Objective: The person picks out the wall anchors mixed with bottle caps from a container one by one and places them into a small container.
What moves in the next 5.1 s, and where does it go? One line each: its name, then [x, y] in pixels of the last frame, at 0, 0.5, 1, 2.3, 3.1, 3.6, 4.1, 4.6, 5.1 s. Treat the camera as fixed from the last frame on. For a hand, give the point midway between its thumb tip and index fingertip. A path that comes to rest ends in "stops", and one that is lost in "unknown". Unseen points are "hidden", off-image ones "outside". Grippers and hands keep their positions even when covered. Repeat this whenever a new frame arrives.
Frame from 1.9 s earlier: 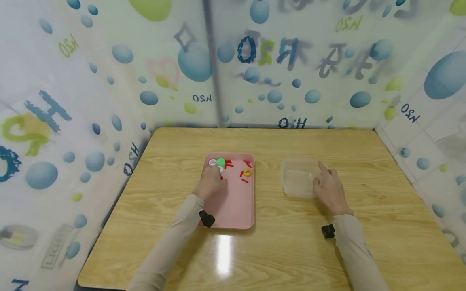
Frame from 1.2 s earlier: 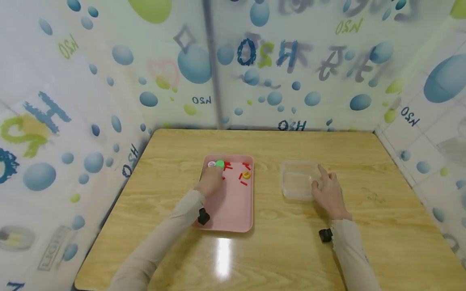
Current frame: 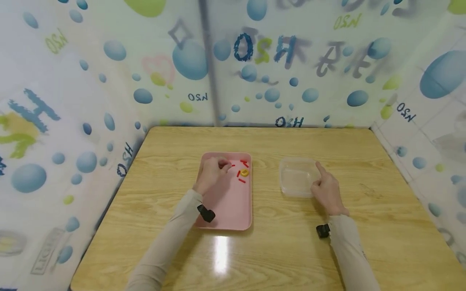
red wall anchor: [233, 166] [243, 163] [261, 162] [301, 166] [295, 187] stops
left hand: [228, 166] [238, 163] [257, 162] [297, 166] [281, 156] [256, 157] [244, 164] [240, 173] [239, 178]

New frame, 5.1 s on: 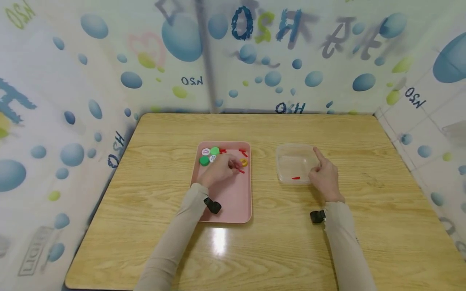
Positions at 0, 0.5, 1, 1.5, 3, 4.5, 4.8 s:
red wall anchor: [241, 171] [243, 170] [242, 161] [242, 157] [278, 153] [305, 171] [305, 171]
left hand: [237, 170] [237, 169] [237, 161] [236, 158] [272, 152] [300, 157] [290, 155]

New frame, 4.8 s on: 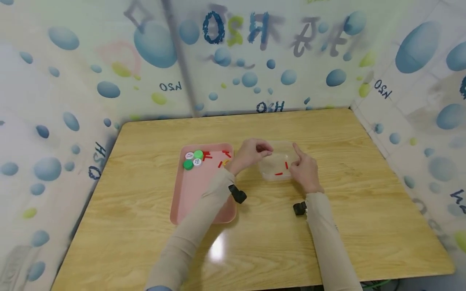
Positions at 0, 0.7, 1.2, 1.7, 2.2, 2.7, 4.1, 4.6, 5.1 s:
red wall anchor: [220, 165] [220, 165] [220, 165] [220, 165] [219, 164] [220, 165] [222, 154] [233, 148] [247, 151]
left hand: [268, 152] [238, 147] [226, 150] [216, 158] [215, 166] [214, 165] [217, 151] [226, 150] [241, 152]

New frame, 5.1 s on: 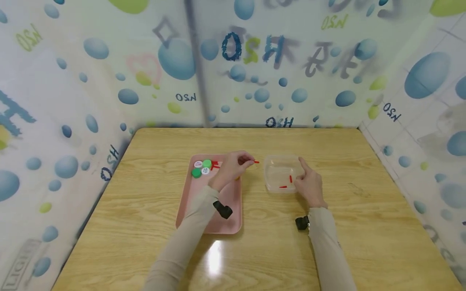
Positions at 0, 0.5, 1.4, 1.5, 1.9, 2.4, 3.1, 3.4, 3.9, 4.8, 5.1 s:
red wall anchor: [256, 162] [268, 163] [287, 165] [287, 165] [284, 180] stops
left hand: [251, 162] [263, 163] [282, 164] [283, 165] [278, 164] [252, 154] [233, 154] [233, 159] [234, 164] stops

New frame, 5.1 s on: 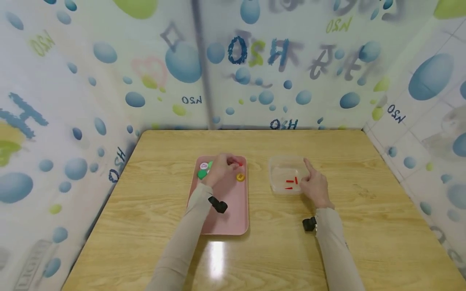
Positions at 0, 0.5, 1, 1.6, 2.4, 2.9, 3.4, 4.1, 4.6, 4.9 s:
red wall anchor: [240, 165] [242, 160] [254, 157] [270, 161] [287, 169] [284, 169] stops
left hand: [236, 164] [237, 161] [249, 158] [264, 161] [283, 166] [289, 166] [269, 160] [241, 154] [236, 159] [236, 163]

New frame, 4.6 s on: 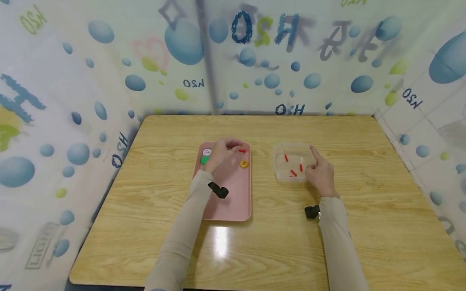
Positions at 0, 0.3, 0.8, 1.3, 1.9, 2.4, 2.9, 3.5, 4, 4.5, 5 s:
red wall anchor: [242, 151] [242, 151] [242, 155] [240, 156] [241, 149] [247, 149] [255, 148] [272, 153] [283, 158] [289, 159] [283, 167]
left hand: [239, 147] [239, 151] [237, 154] [235, 155] [237, 148] [242, 148] [249, 148] [266, 152] [278, 155] [283, 157] [274, 154]

